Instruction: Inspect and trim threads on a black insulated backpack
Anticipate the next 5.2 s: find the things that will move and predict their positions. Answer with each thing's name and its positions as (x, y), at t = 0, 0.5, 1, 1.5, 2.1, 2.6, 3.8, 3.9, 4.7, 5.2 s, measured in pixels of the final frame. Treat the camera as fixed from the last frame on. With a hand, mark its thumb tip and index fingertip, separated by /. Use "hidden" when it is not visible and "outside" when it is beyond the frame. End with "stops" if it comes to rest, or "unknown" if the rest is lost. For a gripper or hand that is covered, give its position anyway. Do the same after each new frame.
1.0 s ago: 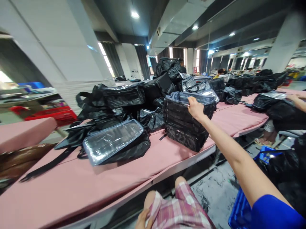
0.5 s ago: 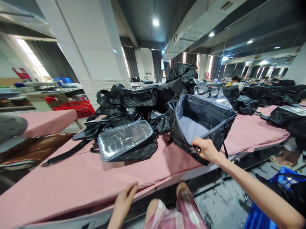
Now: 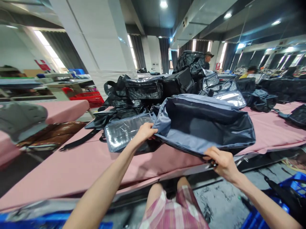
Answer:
black camouflage insulated backpack: (201, 126) (181, 139) (185, 150) (186, 152) (184, 157) (183, 157) (185, 154) (185, 154) (170, 140) (163, 159)
black thread snips: (212, 165) (212, 177) (217, 215) (189, 155) (181, 164) (180, 164) (179, 164) (179, 164) (166, 153) (155, 144)
left hand: (156, 132)/(158, 130) (126, 155)/(126, 152) (178, 162)/(183, 164) unknown
right hand: (215, 162)/(204, 158) (209, 167)/(199, 171) (223, 201)/(204, 204) (191, 159)/(192, 156) (182, 165)/(181, 165) (180, 166)/(179, 165) (181, 166)/(180, 164) (182, 165)/(180, 164) (176, 149)/(179, 151) (151, 153)/(152, 149)

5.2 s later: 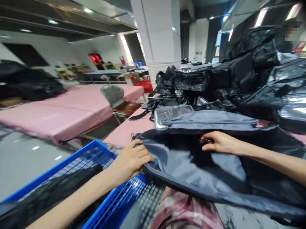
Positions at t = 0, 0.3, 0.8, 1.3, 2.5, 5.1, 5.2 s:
black camouflage insulated backpack: (218, 162) (225, 175) (217, 160) (202, 151) (203, 149) (211, 147) (206, 148)
black thread snips: (207, 141) (205, 138) (229, 120) (266, 118) (239, 113) hidden (258, 113)
left hand: (146, 161)/(154, 164) (156, 197)/(151, 202) (189, 121)/(192, 111) (195, 110)/(191, 112) (194, 110)/(193, 113) (174, 104)/(170, 108) (175, 104)/(171, 108)
right hand: (203, 150)/(201, 145) (200, 143)/(199, 143) (221, 123)/(220, 120) (260, 127)/(266, 128) (231, 119)/(233, 119) unknown

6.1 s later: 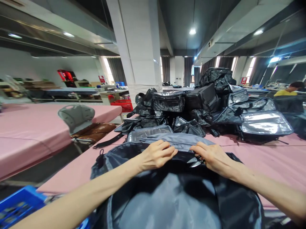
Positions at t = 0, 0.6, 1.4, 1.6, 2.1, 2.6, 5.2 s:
black camouflage insulated backpack: (177, 184) (178, 185) (179, 185) (178, 185) (175, 187) (177, 186) (204, 161)
black thread snips: (196, 161) (196, 160) (192, 146) (186, 146) (184, 146) (192, 140) hidden
left hand: (173, 154)/(177, 153) (174, 141)/(175, 144) (172, 146)/(173, 151) (172, 147)/(173, 151) (171, 147)/(172, 152) (170, 141)/(170, 142) (179, 142)/(174, 142)
right hand: (206, 154)/(192, 154) (206, 154)/(193, 155) (190, 148)/(188, 145) (186, 146)/(184, 145) (185, 145)/(183, 144) (189, 140)/(187, 140) (256, 156)/(249, 150)

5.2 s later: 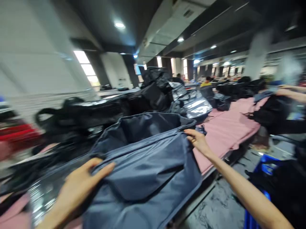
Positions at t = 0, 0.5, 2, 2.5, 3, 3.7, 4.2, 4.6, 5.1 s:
black camouflage insulated backpack: (146, 169) (148, 172) (150, 176) stops
black thread snips: hidden (177, 152) (165, 142) (164, 141) (162, 142) (164, 141) (157, 144) stops
left hand: (108, 164)/(102, 168) (133, 149)/(133, 148) (135, 149)/(129, 153) (135, 149)/(129, 153) (134, 150)/(128, 153) stops
right hand: (187, 139)/(183, 135) (180, 145)/(168, 141) (166, 141)/(166, 139) (164, 141)/(164, 139) (162, 142)/(163, 141) (163, 142)/(163, 140) (159, 144)/(158, 142) (159, 145)/(158, 143) (161, 143)/(160, 140)

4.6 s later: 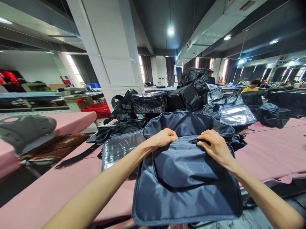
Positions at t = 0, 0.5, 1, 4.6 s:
black camouflage insulated backpack: (188, 167) (188, 167) (189, 166) (184, 148)
black thread snips: (197, 141) (199, 141) (198, 144) (215, 142)
left hand: (177, 140)/(173, 142) (178, 139)/(173, 142) (178, 143)/(179, 144) (200, 149)/(203, 144)
right hand: (198, 142)/(197, 140) (201, 141)/(200, 138) (200, 143)/(199, 141) (219, 152)/(212, 150)

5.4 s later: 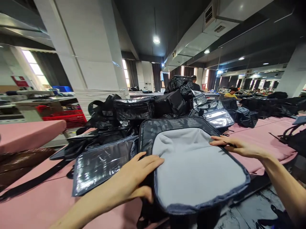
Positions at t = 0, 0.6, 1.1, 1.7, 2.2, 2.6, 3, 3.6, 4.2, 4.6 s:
black camouflage insulated backpack: (191, 169) (175, 164) (176, 164) (173, 161) (177, 164) (176, 167) (176, 168) (179, 168) (179, 172) (179, 174)
black thread snips: (228, 144) (234, 134) (232, 138) (230, 153) (221, 150) (219, 149) (220, 150) (218, 182) (220, 180) (215, 181)
left hand: (157, 186)/(165, 162) (156, 132)/(147, 143) (155, 134)/(146, 145) (196, 142)/(194, 146) (201, 146)/(193, 147) (201, 147)/(192, 148) (197, 145)/(193, 149) (207, 183)/(208, 188) (208, 186)/(204, 180) (208, 185)/(204, 179)
right hand: (225, 148)/(213, 145) (226, 130)/(220, 129) (227, 136)/(225, 139) (226, 152)/(226, 149) (218, 148)/(217, 146) (217, 149)/(217, 146) (218, 150)/(217, 147) (213, 181)/(212, 175) (217, 179)/(216, 175) (219, 185)/(218, 178)

